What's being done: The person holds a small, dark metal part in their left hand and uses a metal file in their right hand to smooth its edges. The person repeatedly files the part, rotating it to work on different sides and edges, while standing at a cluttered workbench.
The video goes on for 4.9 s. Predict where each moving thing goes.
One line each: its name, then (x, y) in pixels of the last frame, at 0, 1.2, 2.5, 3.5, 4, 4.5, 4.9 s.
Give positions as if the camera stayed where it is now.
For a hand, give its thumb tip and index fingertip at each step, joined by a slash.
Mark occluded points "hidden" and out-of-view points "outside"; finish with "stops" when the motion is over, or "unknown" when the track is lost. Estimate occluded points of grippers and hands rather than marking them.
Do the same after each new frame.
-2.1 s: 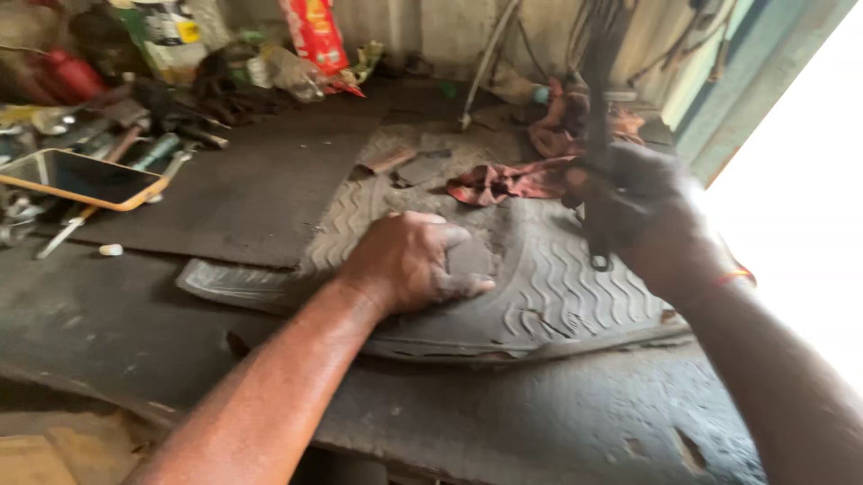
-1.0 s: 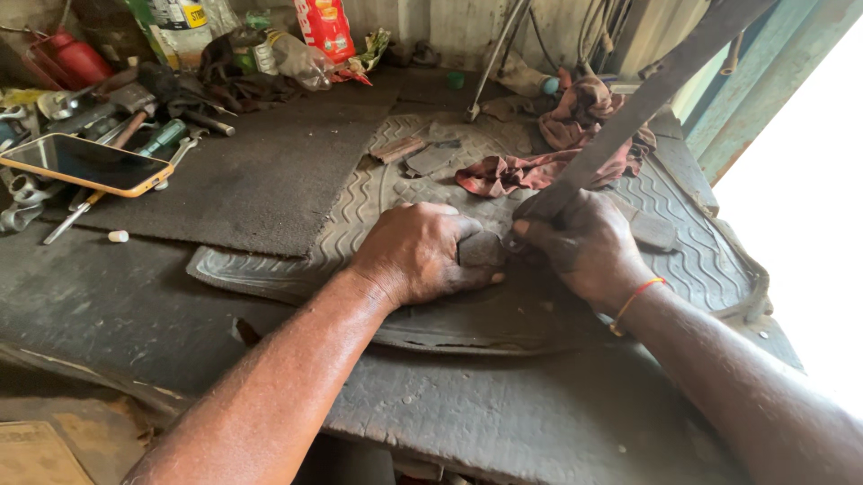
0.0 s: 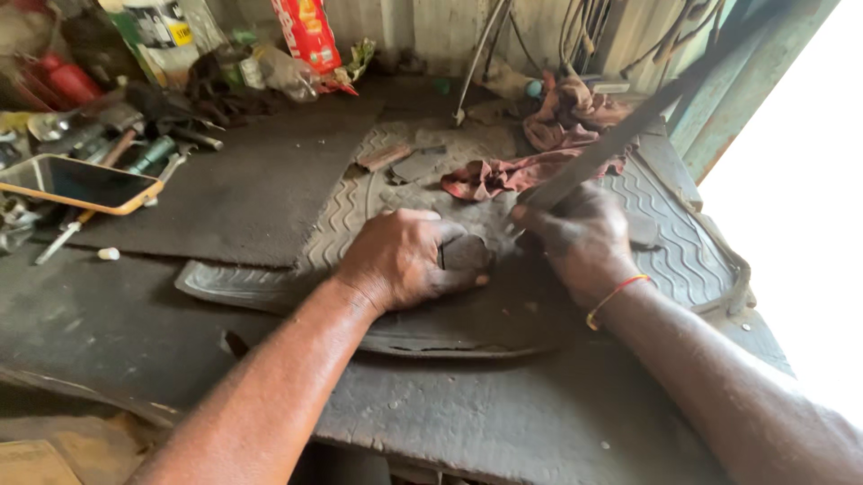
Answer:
long flat metal file blade: (645, 116) (622, 103) (666, 111) (667, 123) (631, 118) (659, 136) (678, 145)
right hand: (512, 220)/(515, 216) (497, 220)/(504, 223) (523, 215)/(530, 221) (511, 231)/(514, 230) (503, 238)/(509, 230) (501, 243)/(509, 236) (516, 236)/(529, 229)

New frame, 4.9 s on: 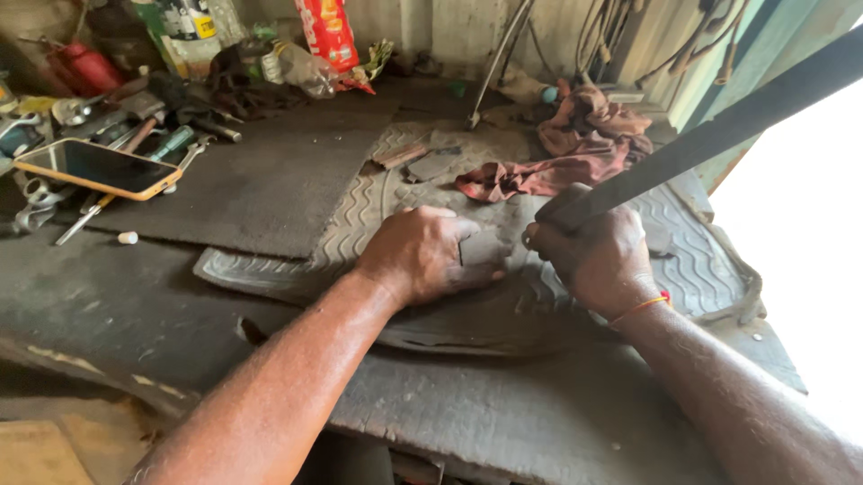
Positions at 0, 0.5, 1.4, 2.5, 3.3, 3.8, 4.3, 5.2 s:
small dark brake pad: (477, 249) (474, 249) (479, 247) (476, 250) (476, 250) (478, 246) (475, 244) (454, 240)
long flat metal file blade: (701, 143) (699, 135) (653, 142) (699, 147) (697, 165) (692, 158) (720, 143) (694, 160)
left hand: (500, 275)/(477, 244) (500, 276)/(479, 240) (499, 273)/(482, 239) (492, 280)/(483, 238) (496, 277)/(481, 242) (494, 279)/(481, 239) (487, 273)/(484, 229) (461, 205)/(461, 186)
right hand: (531, 230)/(545, 224) (534, 230)/(548, 219) (529, 223)/(545, 212) (519, 218)/(514, 207) (517, 234)/(518, 222) (511, 225)/(511, 211) (541, 220)/(534, 219) (517, 223)/(509, 213)

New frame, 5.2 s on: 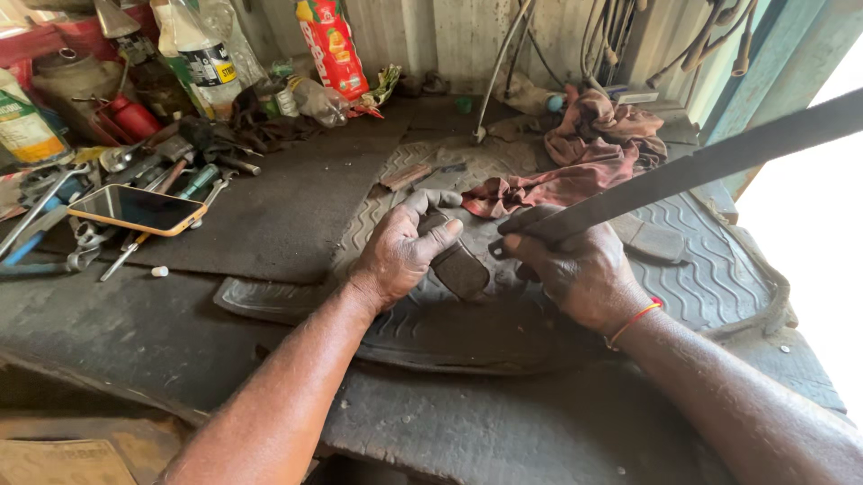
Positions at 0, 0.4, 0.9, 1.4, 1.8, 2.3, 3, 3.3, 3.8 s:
long flat metal file blade: (688, 171) (667, 193) (650, 198) (667, 191) (636, 142) (688, 146) (625, 155) (659, 147) (687, 167)
left hand: (458, 227)/(460, 209) (454, 228)/(466, 217) (459, 230)/(463, 220) (456, 232)/(459, 225) (453, 229)/(454, 222) (462, 237)/(456, 223) (464, 236)/(449, 222) (453, 234)/(446, 207) (444, 217)/(450, 218)
right hand: (511, 243)/(505, 233) (498, 242)/(488, 228) (494, 241)/(484, 227) (504, 251)/(498, 242) (507, 276)/(502, 268) (512, 253)/(508, 249) (510, 267)/(508, 263) (510, 246)/(506, 247) (516, 228)/(512, 238)

